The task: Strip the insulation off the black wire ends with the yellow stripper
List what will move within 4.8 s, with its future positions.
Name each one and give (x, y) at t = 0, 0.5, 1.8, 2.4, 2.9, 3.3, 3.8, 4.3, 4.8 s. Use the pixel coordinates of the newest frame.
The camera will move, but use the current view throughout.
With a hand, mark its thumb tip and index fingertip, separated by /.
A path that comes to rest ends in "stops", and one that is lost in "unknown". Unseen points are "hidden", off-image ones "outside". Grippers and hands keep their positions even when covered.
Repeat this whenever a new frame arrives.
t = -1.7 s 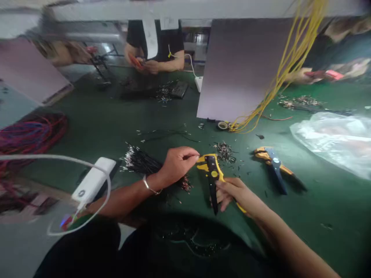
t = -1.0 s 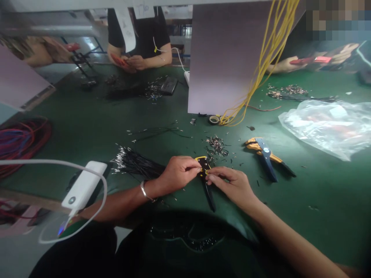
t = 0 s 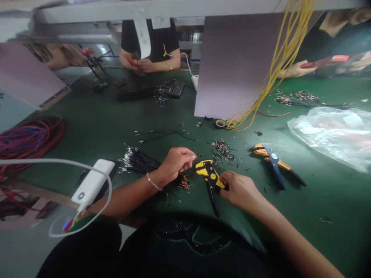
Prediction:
yellow and black wire stripper: (213, 177) (208, 176) (218, 170) (217, 169) (216, 170) (215, 171) (215, 171) (213, 169) (215, 165)
thin black wire: (196, 155) (196, 155) (202, 160) (206, 167) (210, 171) (209, 171) (208, 171) (208, 169) (208, 168)
left hand: (197, 156)/(197, 159) (195, 157)/(196, 156) (202, 158)/(200, 161) (207, 165)/(205, 168) (211, 171)/(209, 174) (210, 172)/(208, 174) (210, 172)/(207, 173) (209, 169)/(207, 169) (208, 169)/(207, 169)
right hand: (228, 189)/(226, 187) (212, 186)/(218, 191) (221, 189)/(211, 178) (221, 188)/(216, 183) (218, 188)/(213, 183) (215, 186)/(214, 183) (210, 179)/(214, 181) (208, 176)/(211, 179) (209, 172)/(211, 175)

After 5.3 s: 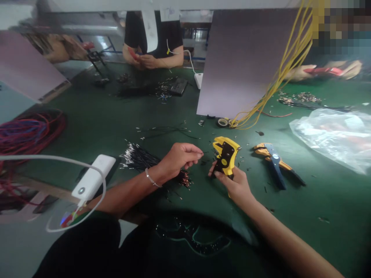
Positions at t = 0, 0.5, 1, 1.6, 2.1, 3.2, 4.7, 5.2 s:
yellow and black wire stripper: (225, 161) (222, 171) (221, 174) (221, 175) (221, 176) (220, 171) (205, 181) (205, 181)
thin black wire: (204, 154) (203, 154) (201, 159) (200, 159) (200, 159) (198, 155) (210, 175) (201, 155)
left hand: (202, 156)/(202, 156) (201, 156)/(202, 157) (202, 161)/(200, 162) (199, 163)/(201, 161) (199, 162)/(200, 161) (196, 158)/(199, 157) (207, 172)/(209, 173) (199, 156)/(199, 156)
right hand: (214, 171)/(213, 168) (216, 188)/(210, 178) (214, 190)/(209, 184) (212, 190)/(212, 188) (210, 188)/(212, 192) (213, 184)/(210, 181) (216, 179)/(209, 180) (219, 174)/(219, 160)

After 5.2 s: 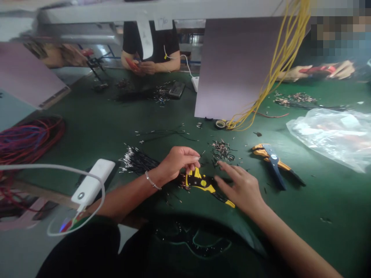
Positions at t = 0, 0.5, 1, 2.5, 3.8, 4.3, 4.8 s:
yellow and black wire stripper: (205, 184) (208, 178) (219, 173) (223, 173) (222, 177) stops
thin black wire: (200, 158) (196, 150) (196, 149) (204, 165) (211, 176) stops
left hand: (198, 159)/(198, 159) (194, 152)/(195, 150) (195, 153)/(196, 151) (204, 164)/(203, 164) (214, 179)/(212, 176) stops
right hand: (218, 176)/(218, 162) (218, 187)/(215, 175) (226, 190)/(211, 174) (216, 190)/(211, 180) (219, 192)/(220, 193) (215, 190)/(219, 194) (214, 189)/(219, 195)

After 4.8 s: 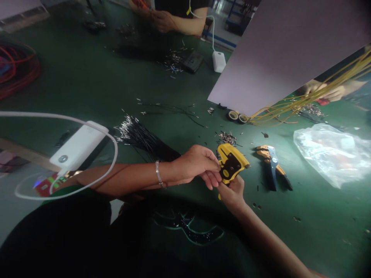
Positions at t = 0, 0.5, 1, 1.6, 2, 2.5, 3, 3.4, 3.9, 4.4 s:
yellow and black wire stripper: (228, 169) (228, 170) (227, 169) (226, 167) (224, 162) (226, 157) (235, 158) stops
thin black wire: (220, 168) (221, 167) (221, 166) (220, 163) (220, 160) (216, 156) (215, 142) (211, 111) (209, 109) hidden
left hand: (223, 170)/(221, 169) (223, 170)/(221, 167) (222, 168)/(221, 166) (224, 167)/(222, 165) (223, 163)/(220, 161) (218, 158)/(217, 156) (215, 145)/(214, 144) (210, 115)/(211, 116) (207, 112)/(209, 110) (180, 107)/(182, 107)
right hand: (216, 178)/(220, 185) (216, 177)/(219, 184) (216, 177)/(218, 184) (215, 174)/(217, 182) (214, 170)/(214, 175) (215, 163)/(214, 170) (222, 165)/(219, 164) stops

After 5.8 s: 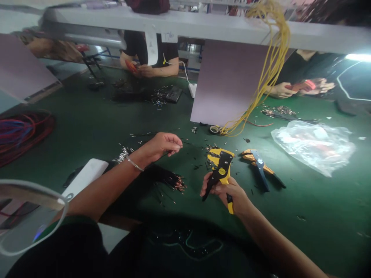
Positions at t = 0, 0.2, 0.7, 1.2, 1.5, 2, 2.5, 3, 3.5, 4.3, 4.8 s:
yellow and black wire stripper: (222, 171) (223, 173) (217, 180) (217, 178) (216, 177) (219, 174) (218, 172) (216, 173) (214, 171) (211, 168) (210, 169)
thin black wire: (184, 145) (186, 152) (189, 160) (185, 157) (183, 157) (183, 155) (194, 167) (194, 171) (195, 171) (193, 168) (192, 164)
left hand: (180, 148)/(181, 147) (182, 154)/(183, 152) (186, 163)/(186, 161) (182, 159)/(183, 159) (180, 158)/(182, 158) (181, 155)/(180, 158) (189, 170)/(191, 173) (190, 173)/(192, 177) (190, 173)/(192, 177) (190, 169)/(191, 171) (189, 166)/(190, 168)
right hand: (218, 190)/(208, 178) (219, 192)/(209, 182) (215, 201)/(203, 189) (213, 198)/(203, 187) (212, 198)/(203, 187) (211, 190)/(205, 179) (209, 185)/(206, 175) (206, 182)/(205, 177) (204, 176)/(204, 178) (205, 178)/(204, 177) (207, 181)/(204, 179)

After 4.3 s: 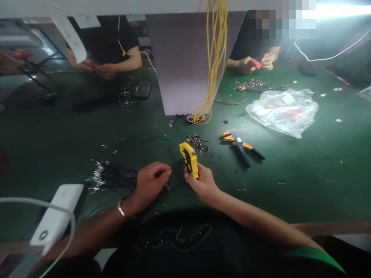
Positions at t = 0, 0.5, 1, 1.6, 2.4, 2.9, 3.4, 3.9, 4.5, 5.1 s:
yellow and black wire stripper: (191, 163) (190, 164) (190, 163) (190, 162) (192, 157) (193, 168) (192, 171) (191, 171) (191, 173) (195, 171)
thin black wire: (172, 168) (169, 165) (167, 164) (167, 164) (168, 159) (159, 155) (161, 159) (162, 160) (161, 161) (165, 160)
left hand: (169, 170)/(170, 172) (166, 168)/(169, 169) (165, 166)/(167, 168) (165, 165)/(167, 166) (165, 161)/(167, 163) (156, 158)/(156, 157) (158, 162)/(160, 162) stops
right hand: (187, 174)/(186, 173) (189, 178)/(186, 176) (188, 175)/(186, 174) (187, 172)/(188, 175) (186, 165)/(190, 168) (190, 184)/(185, 179) (189, 190)/(183, 184) (188, 189)/(182, 184) (185, 188)/(184, 187) (185, 185)/(189, 185)

